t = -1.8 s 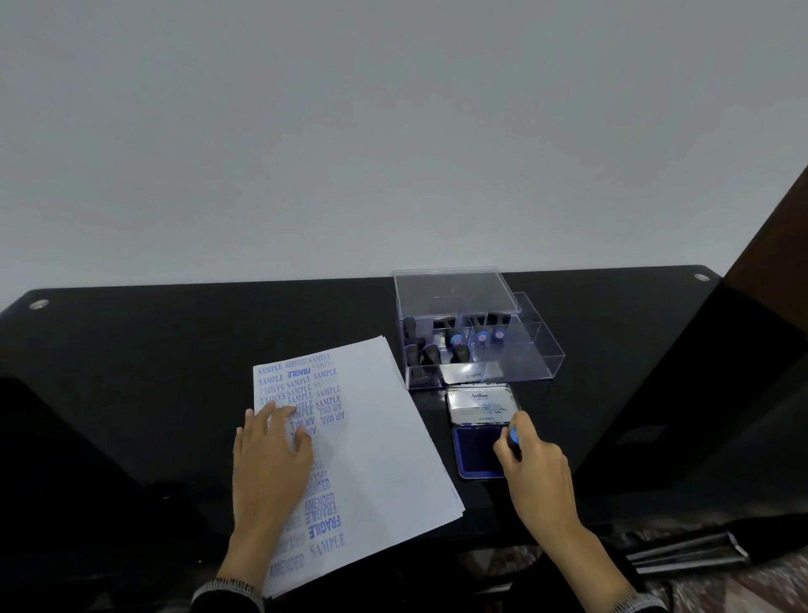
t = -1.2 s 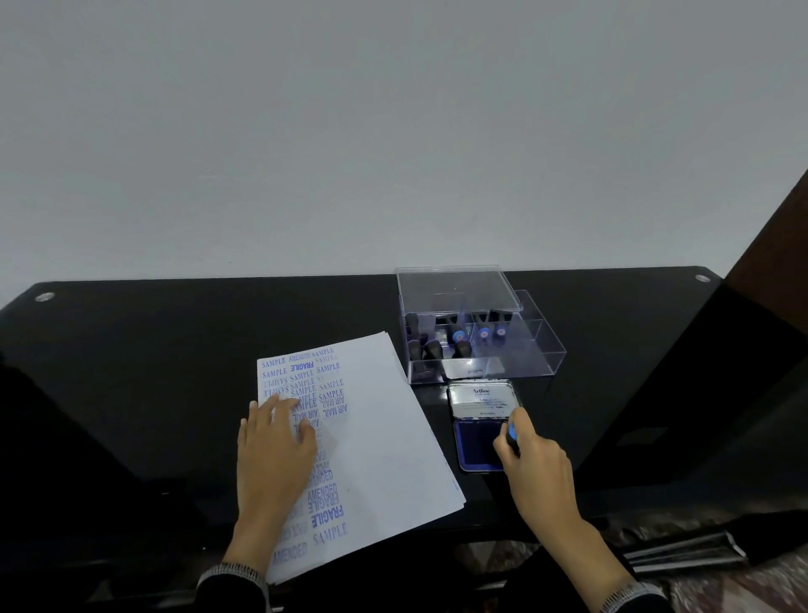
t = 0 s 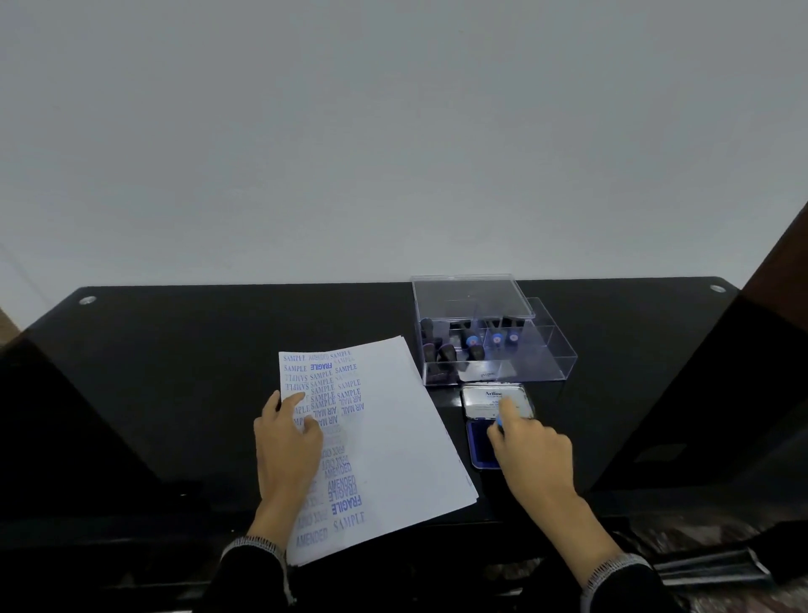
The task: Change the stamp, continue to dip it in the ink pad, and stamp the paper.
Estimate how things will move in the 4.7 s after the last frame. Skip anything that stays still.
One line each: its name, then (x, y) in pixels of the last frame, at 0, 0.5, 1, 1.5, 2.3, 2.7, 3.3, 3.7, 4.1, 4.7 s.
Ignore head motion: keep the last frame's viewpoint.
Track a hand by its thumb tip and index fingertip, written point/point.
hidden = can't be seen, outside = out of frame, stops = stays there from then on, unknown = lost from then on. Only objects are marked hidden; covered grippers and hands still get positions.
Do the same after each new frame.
black rubber stamp with blue cap: (500, 423) (363, 388) (356, 407) (353, 410) (353, 412) (352, 413) (355, 412) (355, 411) (354, 412) (394, 388)
left hand: (308, 416)/(299, 390) (313, 414)/(314, 397) (321, 412)/(318, 397) (321, 411)/(318, 396) (322, 409)/(308, 394) (307, 411)/(269, 387) (317, 422)/(279, 389) stops
right hand: (497, 418)/(503, 411) (357, 380)/(371, 391) (346, 397)/(357, 405) (341, 403)/(351, 405) (343, 408)/(349, 412) (342, 410)/(350, 413) (343, 409)/(354, 410) (341, 407)/(352, 409) (341, 407)/(353, 409) (396, 377)/(390, 390)

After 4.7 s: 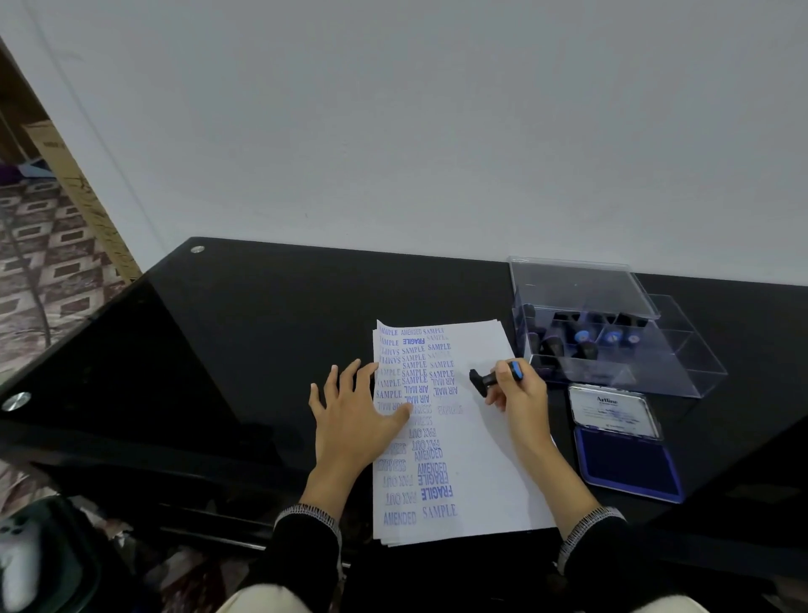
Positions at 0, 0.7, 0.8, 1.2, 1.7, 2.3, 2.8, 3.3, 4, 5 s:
black rubber stamp with blue cap: (495, 377) (497, 401) (497, 400) (496, 382) (582, 403) (651, 434) (617, 438) (602, 431) (591, 433) (601, 433)
left hand: (407, 398)/(373, 357) (410, 397)/(368, 356) (410, 396)/(373, 358) (408, 393)/(367, 362) (447, 402)/(449, 393) (593, 476)/(581, 414) (586, 469)/(575, 414) (490, 392)/(509, 369) (384, 384)/(390, 360) (392, 389)/(394, 368)
right hand: (498, 365)/(490, 378) (486, 402)/(489, 397) (486, 402)/(488, 397) (485, 382)/(487, 379) (571, 388)/(564, 395) (641, 419)/(646, 441) (611, 436)/(617, 442) (603, 443)/(605, 437) (602, 450)/(597, 435) (582, 441)/(576, 421)

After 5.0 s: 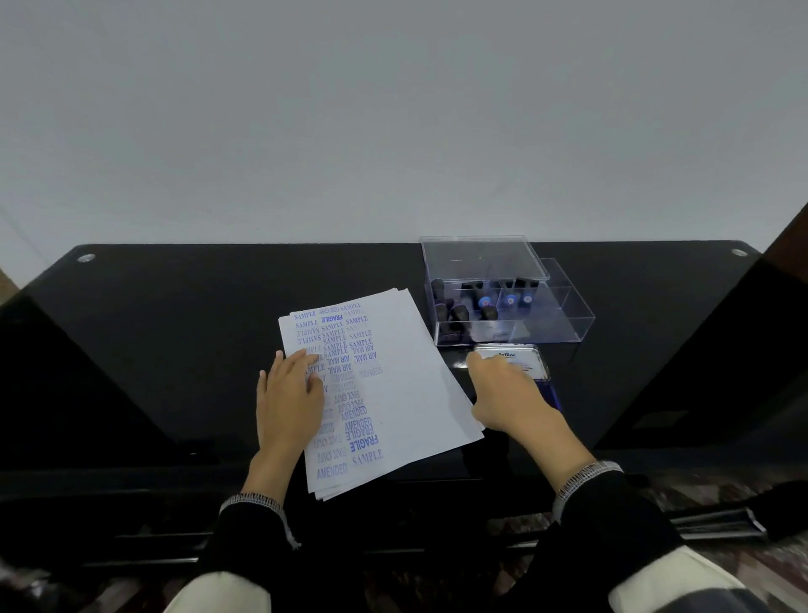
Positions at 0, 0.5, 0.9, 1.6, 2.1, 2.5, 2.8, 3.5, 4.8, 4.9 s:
black rubber stamp with blue cap: (498, 381) (502, 380) (510, 379) (513, 380) (419, 370) (368, 369) (361, 372) stops
left hand: (312, 373)/(313, 353) (313, 373)/(315, 353) (328, 367)/(324, 348) (334, 369)/(328, 351) (341, 371)/(326, 347) (345, 372)/(326, 346) (345, 373)/(326, 348) (349, 372)/(326, 348) (331, 366)/(323, 349) (331, 366)/(323, 349)
right hand: (483, 392)/(477, 375) (498, 391)/(499, 386) (500, 385)/(503, 382) (510, 375)/(516, 386) (413, 351)/(424, 358) (364, 356)/(371, 362) (357, 357)/(364, 359) stops

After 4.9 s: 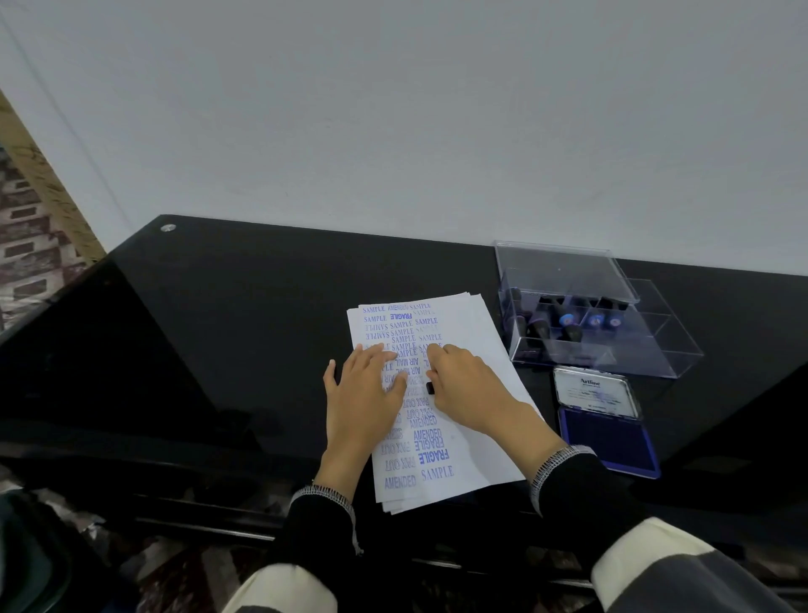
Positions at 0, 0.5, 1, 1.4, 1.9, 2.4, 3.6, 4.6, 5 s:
black rubber stamp with blue cap: (432, 386) (431, 387) (431, 387) (431, 387) (431, 387) (432, 387) (431, 387) (459, 366) (500, 360)
right hand: (428, 368)/(432, 368) (430, 372)/(434, 370) (430, 372)/(432, 368) (431, 371)/(435, 368) (429, 377)/(428, 364) (433, 372)/(434, 366) (430, 369)/(432, 359) (459, 349)/(465, 363) (504, 348)/(505, 363)

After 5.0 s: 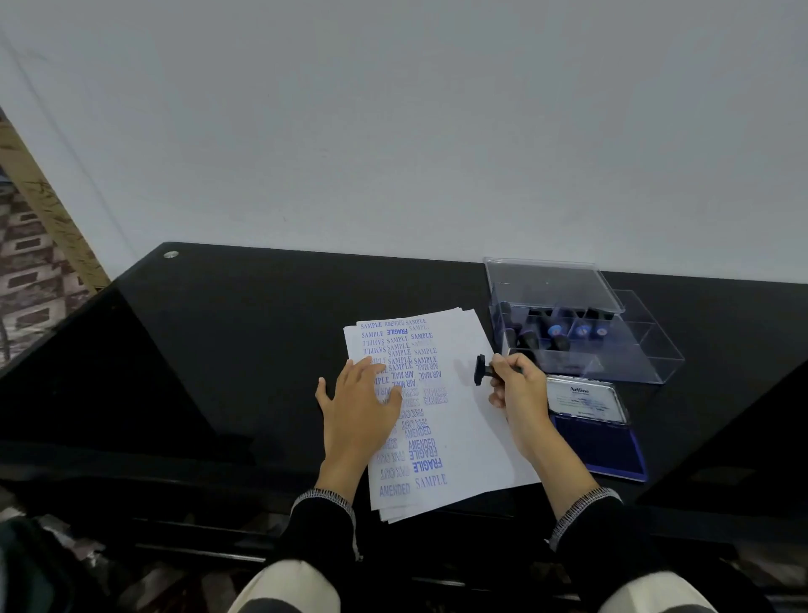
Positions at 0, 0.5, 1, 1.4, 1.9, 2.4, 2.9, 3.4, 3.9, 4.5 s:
black rubber stamp with blue cap: (490, 370) (484, 377) (514, 354) (596, 349) (552, 291) (527, 307) (527, 314) stops
black rubber stamp with blue cap: (555, 330) (555, 330) (555, 330) (555, 330) (554, 326) (553, 321) (552, 317) (546, 277) (605, 384) (601, 416)
left hand: (395, 383)/(381, 360) (395, 382)/(381, 360) (397, 383)/(400, 369) (466, 371)/(470, 355) (471, 366)/(472, 348) (470, 364)/(470, 347) (470, 363)/(471, 345) (471, 366)/(472, 352) (488, 383)/(493, 369) (523, 418)/(533, 406)
right hand: (494, 359)/(495, 372) (486, 363)/(486, 377) (509, 362)/(519, 353) (589, 352)/(603, 350) (546, 289)/(549, 278) (527, 301)/(525, 301) (548, 311)/(570, 303) (541, 282)/(549, 283) (597, 384)/(595, 383) (592, 427)/(598, 422)

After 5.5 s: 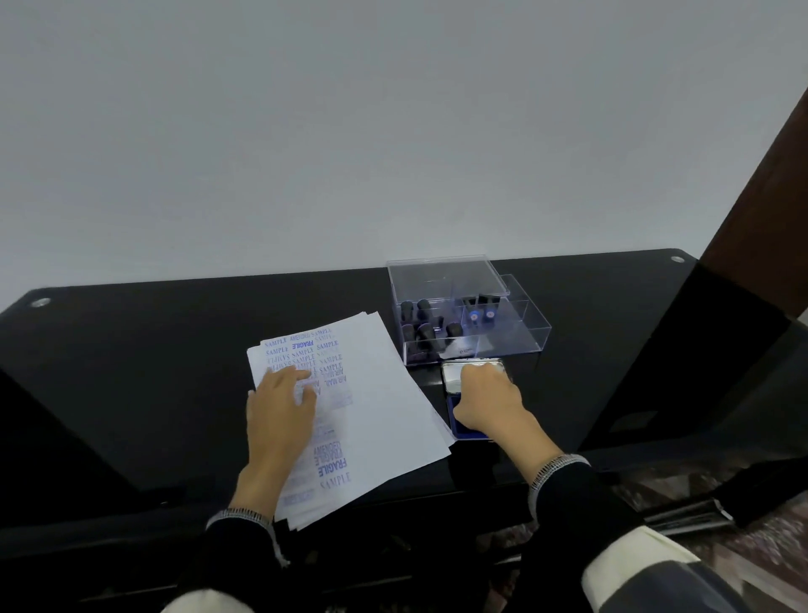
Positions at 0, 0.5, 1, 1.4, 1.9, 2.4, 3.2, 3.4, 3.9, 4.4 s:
black rubber stamp with blue cap: (479, 387) (477, 387) (524, 374) (530, 400) (537, 384) (513, 394) (508, 401) (511, 398) (510, 391) (505, 389)
left hand: (306, 385)/(306, 371) (292, 397)/(286, 379) stops
right hand: (465, 397)/(466, 386) (478, 402)/(480, 396) (508, 367)/(526, 378) (526, 380)/(529, 406) (540, 356)/(539, 396) (510, 385)/(513, 403) (505, 392)/(511, 402) (508, 394)/(515, 410) (507, 390)/(518, 404) (494, 378)/(508, 404)

